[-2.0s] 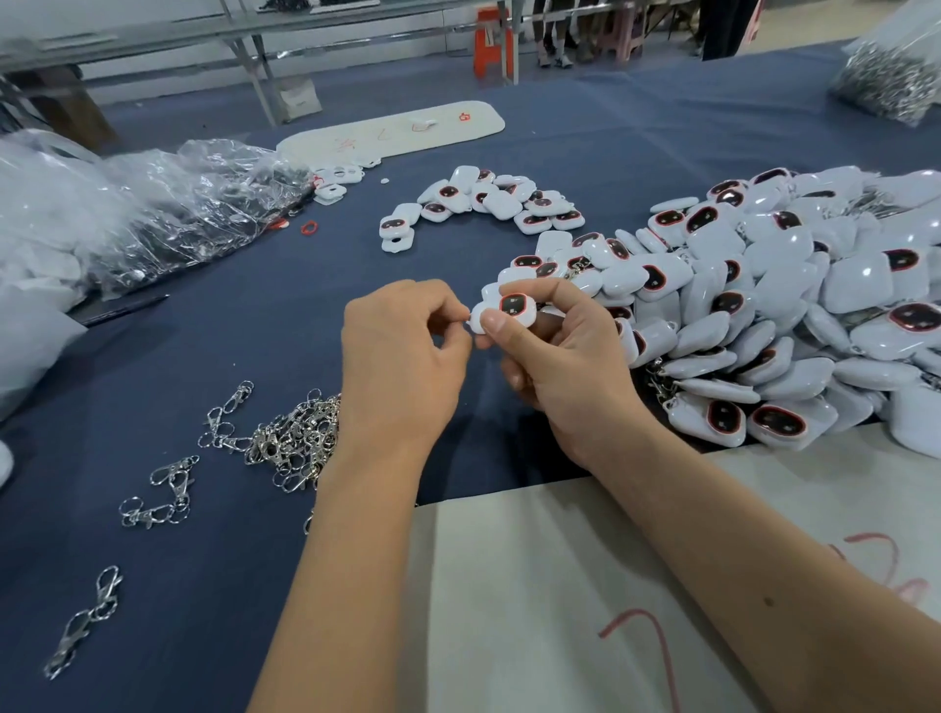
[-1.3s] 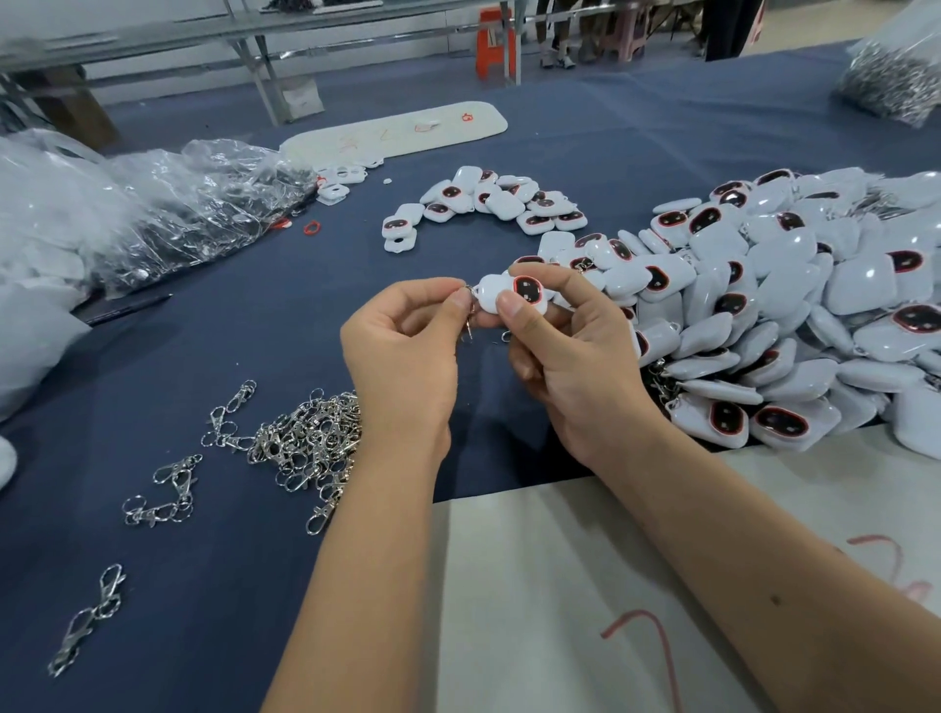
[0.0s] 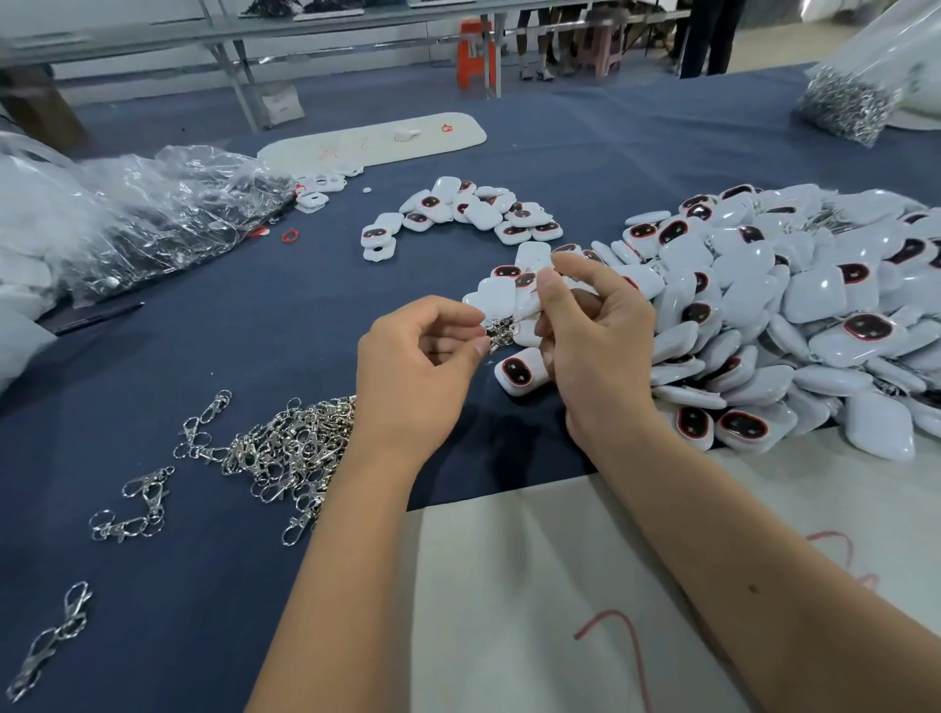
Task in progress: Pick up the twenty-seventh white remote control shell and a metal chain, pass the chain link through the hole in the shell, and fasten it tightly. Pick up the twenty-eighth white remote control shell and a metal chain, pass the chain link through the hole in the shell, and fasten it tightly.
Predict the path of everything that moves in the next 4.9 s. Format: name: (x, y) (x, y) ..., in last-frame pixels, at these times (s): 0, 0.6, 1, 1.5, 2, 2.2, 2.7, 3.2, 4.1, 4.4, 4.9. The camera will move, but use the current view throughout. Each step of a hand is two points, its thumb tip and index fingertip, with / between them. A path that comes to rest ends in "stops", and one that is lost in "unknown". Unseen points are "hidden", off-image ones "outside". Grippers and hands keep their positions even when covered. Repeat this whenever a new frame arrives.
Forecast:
white remote control shell: (566, 287) (550, 336) (550, 336) (550, 336) (550, 336) (550, 336) (550, 336) (550, 336) hidden hidden hidden
metal chain clasp: (510, 356) (537, 387) (537, 387) (537, 387) hidden hidden hidden hidden hidden hidden hidden
white remote control shell: (532, 218) (517, 230) (508, 237) (499, 244) (458, 372) (482, 366) (493, 359) (508, 349) (515, 341) (528, 333) (506, 350)
metal chain clasp: hidden hidden hidden (377, 398) (405, 363) (418, 348) (434, 344) (452, 340) (460, 334) (453, 346) (454, 347)
left hand: (476, 344)/(482, 325) (364, 364)/(361, 372) (401, 383)/(393, 384) (394, 402)/(393, 394) (392, 349)/(376, 359) (419, 321)/(408, 337) (424, 316)/(437, 338) (449, 337)/(446, 342) (440, 329)/(450, 326) (443, 336)/(451, 340) (446, 333)/(445, 343)
right hand: (546, 271)/(551, 259) (505, 233)/(501, 224) (502, 254)/(478, 223) (504, 206)/(481, 211) (423, 361)/(419, 367) (432, 362)/(425, 347) (448, 353)/(446, 364) (460, 336)/(450, 347) (470, 322)/(466, 341) (488, 318)/(482, 319) (468, 339)/(450, 340)

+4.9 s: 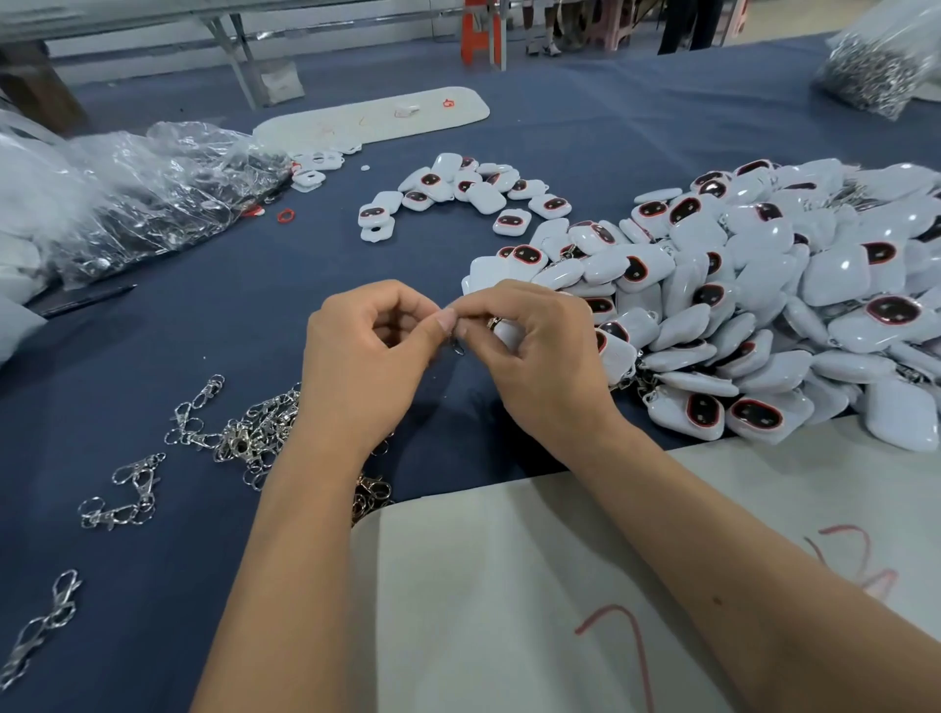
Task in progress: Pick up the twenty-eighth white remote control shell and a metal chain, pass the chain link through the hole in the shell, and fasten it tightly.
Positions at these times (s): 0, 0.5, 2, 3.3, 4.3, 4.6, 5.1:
white remote control shell: (507, 334) (521, 339) (525, 313) (523, 317) (540, 292) (537, 300) (546, 304)
metal chain clasp: (453, 331) (470, 319) (464, 319) (451, 321) (488, 342) stops
left hand: (445, 316)/(443, 326) (458, 315)/(463, 317) (446, 314)/(457, 313) (430, 300)/(445, 306) (468, 328)/(479, 335) (464, 334)/(478, 342) (476, 324)/(484, 333)
right hand: (468, 323)/(449, 323) (481, 302)/(478, 321) (472, 303)/(469, 312) (467, 303)/(466, 314) (522, 269)/(539, 280) (523, 279)/(539, 288) (526, 288)/(549, 297)

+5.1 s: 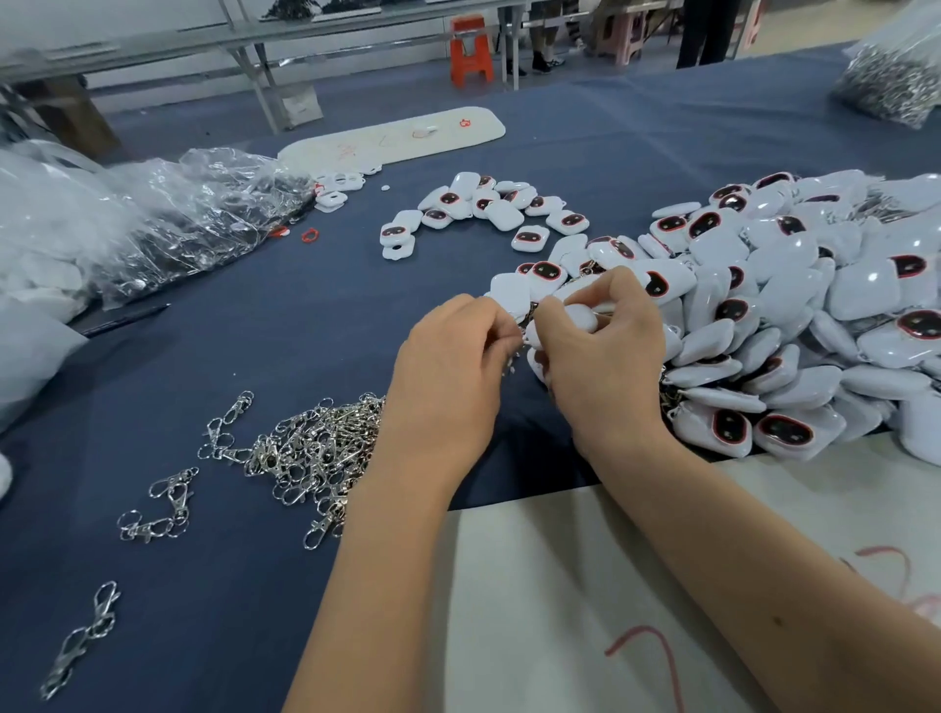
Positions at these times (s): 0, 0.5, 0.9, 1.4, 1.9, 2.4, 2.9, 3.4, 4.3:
white remote control shell: (568, 320) (553, 317) (549, 316) (530, 324) (512, 314) (518, 310) stops
metal chain clasp: (513, 356) (522, 333) (505, 345) (493, 343) (473, 344) (485, 361) (485, 329) (479, 333) (470, 316)
left hand: (498, 340)/(506, 349) (505, 333)/(507, 327) (488, 347)/(499, 350) (474, 356)/(483, 348) (467, 325)/(466, 312) (475, 343)/(483, 336) (473, 329)/(478, 319) (460, 334)/(479, 332) (464, 314)/(478, 311)
right hand: (547, 305)/(570, 313) (550, 303)/(571, 308) (536, 286)/(564, 301) (520, 302)/(546, 311) (503, 313)/(501, 298) (515, 295)/(505, 308) (526, 283)/(504, 282) (510, 296)/(511, 301) (512, 301)/(499, 285)

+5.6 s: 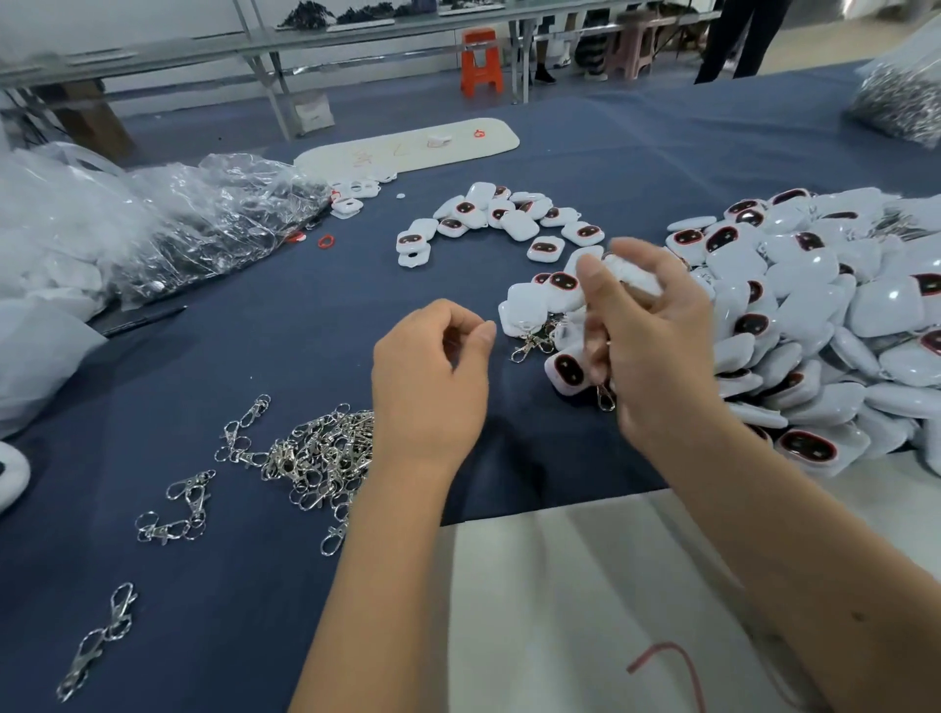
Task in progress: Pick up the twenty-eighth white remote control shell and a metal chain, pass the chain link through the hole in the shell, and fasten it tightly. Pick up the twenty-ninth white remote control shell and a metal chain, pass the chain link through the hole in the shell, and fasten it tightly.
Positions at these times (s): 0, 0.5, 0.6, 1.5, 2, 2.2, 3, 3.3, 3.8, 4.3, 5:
white remote control shell: (632, 276) (649, 386) (649, 386) (649, 386) (649, 386) (649, 386) hidden hidden hidden hidden hidden
white remote control shell: (545, 248) (500, 269) (491, 273) (416, 308) (554, 372) (570, 364) (578, 365) (577, 365) (594, 354) (586, 362) (574, 366)
metal chain clasp: hidden hidden hidden (376, 347) (474, 356) (491, 366) (507, 367) (506, 363) (526, 355) (512, 352) (513, 357)
left hand: (482, 324)/(486, 340) (414, 368)/(412, 378) (420, 394)/(408, 400) (369, 307)/(372, 312) (463, 342)/(473, 342) (483, 372)/(482, 363) (499, 356)/(502, 365) (500, 366)/(498, 372) (516, 347)/(518, 357) (500, 338)/(509, 342) (497, 359)/(497, 357)
right hand: (587, 257)/(604, 255) (525, 245)/(517, 237) (527, 265)/(518, 253) (418, 318)/(424, 300) (492, 363)/(488, 363) (507, 360)/(506, 341) (522, 355)/(518, 368) (519, 363)/(510, 366) (526, 346)/(528, 348) (526, 348)/(526, 351) (541, 352)/(542, 339)

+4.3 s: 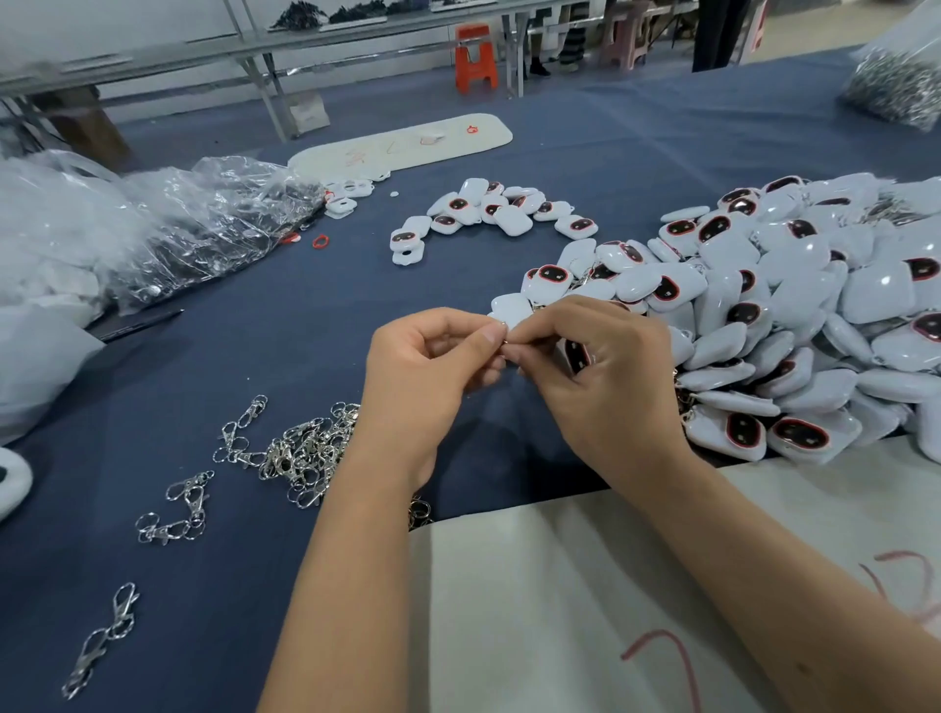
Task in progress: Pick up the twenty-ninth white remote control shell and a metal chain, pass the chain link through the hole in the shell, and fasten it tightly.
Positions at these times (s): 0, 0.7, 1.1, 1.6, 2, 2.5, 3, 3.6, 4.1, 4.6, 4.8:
metal chain clasp: (504, 347) (505, 351) (492, 341) (496, 343) (499, 346) (492, 355) (488, 347) (511, 357) (511, 365) stops
left hand: (492, 333)/(502, 336) (490, 354)/(489, 352) (485, 356)/(485, 356) (472, 342)/(482, 346) (508, 356)/(501, 335) (493, 365)/(508, 347) (489, 340)/(474, 332) (495, 343)/(501, 345) (491, 352)/(507, 360) stops
right hand: (518, 342)/(518, 345) (533, 346)/(533, 333) (529, 350)/(519, 327) (517, 343)/(511, 349) (518, 351)/(506, 346) (513, 356)/(503, 353) (532, 331)/(526, 314) (518, 338)/(513, 352) stops

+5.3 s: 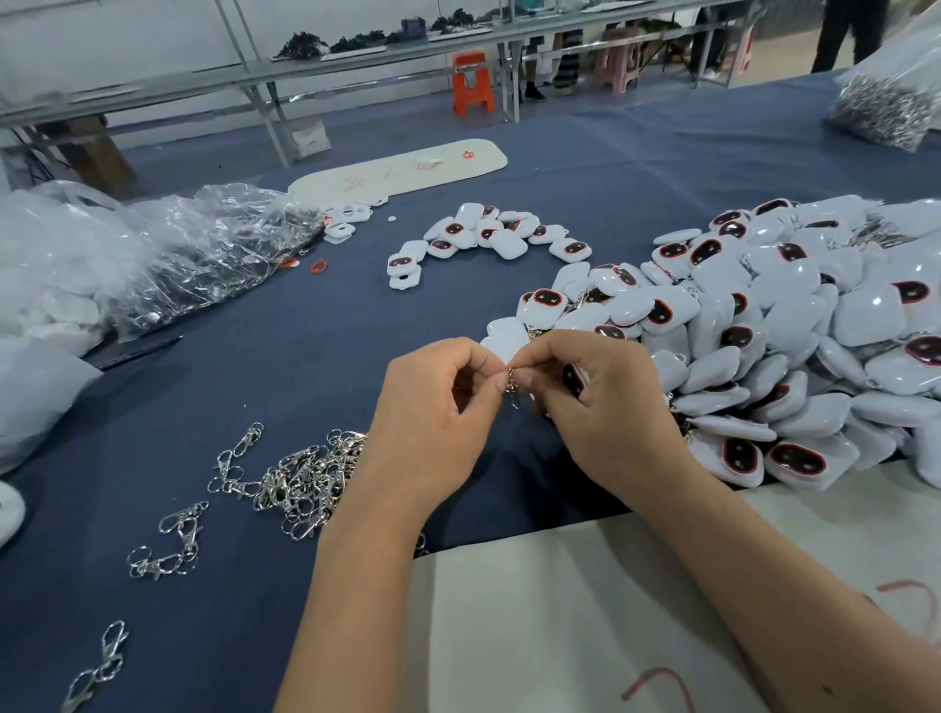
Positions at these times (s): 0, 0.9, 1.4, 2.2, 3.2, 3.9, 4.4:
white remote control shell: (575, 379) (562, 380) (590, 331) (578, 352) (574, 356) (555, 347) (548, 348)
metal chain clasp: (512, 387) (503, 389) (513, 390) (533, 398) (538, 399) (527, 377) (512, 388)
left hand: (494, 379)/(504, 387) (488, 374)/(498, 381) (489, 381)/(501, 390) (510, 397)/(520, 407) (514, 398)/(526, 410) (513, 357)/(526, 354) (489, 376)/(507, 384)
right hand: (529, 375)/(514, 382) (513, 367)/(512, 390) (560, 312)/(562, 332) (559, 327)/(544, 346) (552, 333)/(545, 355) (555, 339)/(545, 328) (521, 351)/(529, 348)

